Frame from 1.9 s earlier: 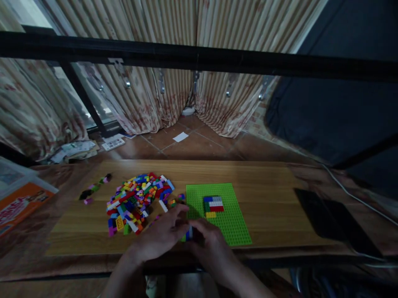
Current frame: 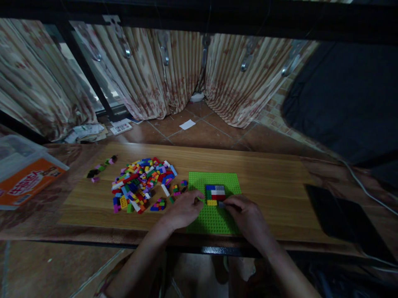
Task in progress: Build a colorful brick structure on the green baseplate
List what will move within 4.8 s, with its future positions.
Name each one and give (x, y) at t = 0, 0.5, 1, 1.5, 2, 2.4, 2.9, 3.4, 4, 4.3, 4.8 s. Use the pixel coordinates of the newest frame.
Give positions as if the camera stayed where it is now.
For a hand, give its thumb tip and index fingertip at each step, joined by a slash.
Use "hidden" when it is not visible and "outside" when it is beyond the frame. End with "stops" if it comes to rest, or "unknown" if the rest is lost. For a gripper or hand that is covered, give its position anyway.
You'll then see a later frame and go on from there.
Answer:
dark blue brick: hidden hidden hidden hidden hidden (210, 192) (222, 197) (222, 203) (224, 201) (234, 188) (223, 186)
small yellow-green brick piece: hidden hidden hidden hidden hidden (207, 197) (218, 197) (217, 203) hidden hidden hidden
left hand: (202, 202)/(207, 201) (203, 201)/(207, 201) (208, 200)/(206, 203) (217, 198)/(206, 197) (218, 201)/(206, 195) (209, 184)/(213, 187) (218, 190)/(217, 192) (224, 201)/(221, 205) (218, 196)/(217, 204) (177, 182)/(178, 185) (164, 185)/(163, 181)
right hand: (228, 205)/(222, 206) (227, 203)/(226, 202) (225, 201)/(224, 202) (224, 201)/(225, 202) (223, 201)/(227, 204) (235, 190)/(232, 192) (215, 205)/(215, 191) (217, 214)/(215, 200) (221, 211)/(219, 197) (229, 193)/(230, 184) (222, 192)/(223, 184)

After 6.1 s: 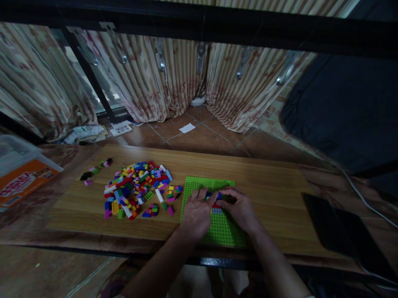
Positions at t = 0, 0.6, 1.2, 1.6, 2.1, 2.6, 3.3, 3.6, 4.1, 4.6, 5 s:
left hand: (207, 207)/(217, 194) (177, 186)/(187, 174) (104, 168)/(107, 164) (72, 175)/(76, 171) (41, 183)/(45, 178) (41, 182)/(44, 177) (49, 179)/(47, 174) (51, 177)/(50, 174) (55, 177)/(54, 173) (46, 179)/(49, 175) (40, 180)/(45, 177)
right hand: (217, 201)/(218, 195) (230, 191)/(229, 185) (173, 217)/(170, 215) (166, 211)/(165, 213) (122, 211)/(128, 202) (149, 197)/(152, 191) (123, 198)/(121, 192) (128, 194)/(124, 195) (129, 190)/(132, 187) (137, 190)/(135, 187) (125, 186)/(121, 185)

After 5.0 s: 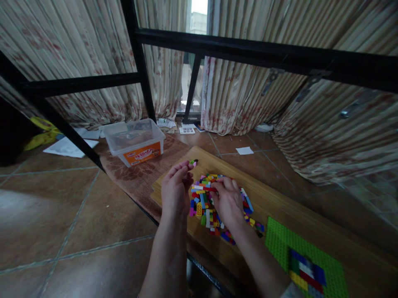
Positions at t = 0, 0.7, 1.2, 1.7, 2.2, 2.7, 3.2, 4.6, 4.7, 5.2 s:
lime green brick: hidden (264, 203) (278, 234) (263, 239) (260, 239) (272, 236) hidden (286, 244) (287, 245) (292, 252)
orange brick: hidden (257, 199) (273, 228) (258, 234) (262, 235) (267, 236) (272, 237) (277, 236) (276, 238) (277, 231)
small white brick: hidden (253, 190) (271, 221) (257, 221) hidden hidden hidden hidden hidden hidden
left hand: (191, 166)/(189, 164) (265, 199)/(263, 201) (277, 229)/(275, 235) (255, 226)/(255, 230) (248, 229)/(254, 218) (274, 232)/(272, 237) (279, 251)/(280, 250) (297, 251)/(281, 246) (294, 255)/(282, 249) (297, 244)/(282, 239)
right hand: (214, 192)/(210, 188) (269, 224)/(274, 212) (275, 236)/(267, 223) (263, 244)/(258, 228) (259, 245)/(259, 229) (273, 241)/(266, 230) (280, 240)/(270, 232) (295, 234)/(270, 230) (286, 233)/(266, 228) (299, 236)/(280, 233)

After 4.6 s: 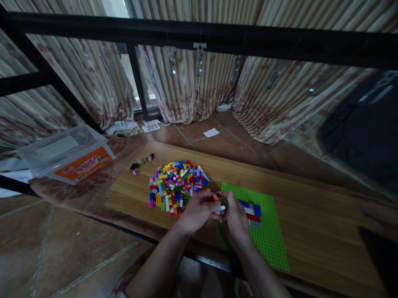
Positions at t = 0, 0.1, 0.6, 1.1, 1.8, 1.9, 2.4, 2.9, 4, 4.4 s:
orange brick: (215, 198) (216, 199) (214, 194) (212, 192) (188, 182) (187, 182) hidden hidden hidden hidden
left hand: (227, 203)/(220, 204) (227, 206)/(221, 206) (225, 198)/(220, 199) (219, 196)/(216, 195) (185, 187)/(188, 185) (184, 187)/(188, 184) (180, 186)/(185, 180) (172, 189)/(181, 177) (173, 180)/(180, 177) (181, 178)/(186, 177)
right hand: (229, 191)/(217, 194) (222, 193)/(213, 195) (230, 191)/(222, 194) (219, 196)/(218, 200) (210, 202)/(205, 202) (206, 201)/(202, 198) (206, 200)/(202, 196) (203, 189)/(198, 187) (192, 180)/(188, 177) (189, 182)/(187, 176)

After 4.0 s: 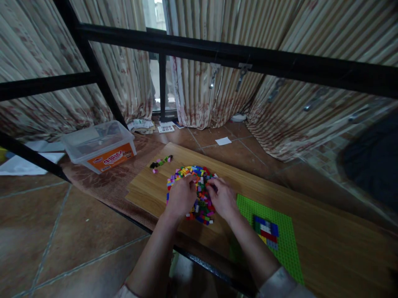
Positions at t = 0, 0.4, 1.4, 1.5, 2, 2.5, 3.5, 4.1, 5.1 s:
dark green brick: hidden (208, 184) (228, 197) (234, 201) (264, 216) (269, 220) stops
left hand: (193, 184)/(199, 181) (201, 183)/(205, 183) (236, 202)/(234, 198) (240, 206)/(240, 200) (261, 220)/(269, 217) (262, 220)/(273, 221) (262, 217)/(269, 217) (238, 186)/(237, 181) (235, 195)/(236, 193)
right hand: (209, 187)/(205, 183) (208, 188)/(206, 182) (227, 216)/(221, 206) (230, 217)/(225, 210) (306, 228)/(296, 223) (284, 225)/(275, 220) (273, 220)/(269, 219) (281, 218)/(273, 215) (229, 216)/(225, 214)

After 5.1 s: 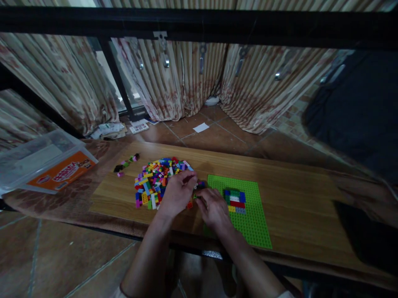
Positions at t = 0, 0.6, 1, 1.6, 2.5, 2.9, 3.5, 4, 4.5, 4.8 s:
lime green brick: (196, 195) (229, 188) (225, 191) (229, 192) stops
left hand: (196, 178)/(200, 176) (231, 194)/(232, 184) (225, 194)/(229, 188) (228, 197)/(233, 190) (220, 197)/(229, 192) (205, 182)/(211, 176) (171, 169)/(173, 162) (146, 163)/(149, 160) (151, 163)/(153, 161) (173, 166)/(174, 163)
right hand: (198, 199)/(195, 198) (233, 186)/(231, 190) (253, 183)/(249, 188) (247, 187)/(243, 187) (229, 192)/(230, 191) (248, 181)/(245, 181) (203, 185)/(202, 181) (189, 169)/(190, 169) (189, 174)/(189, 176) (192, 178)/(190, 179)

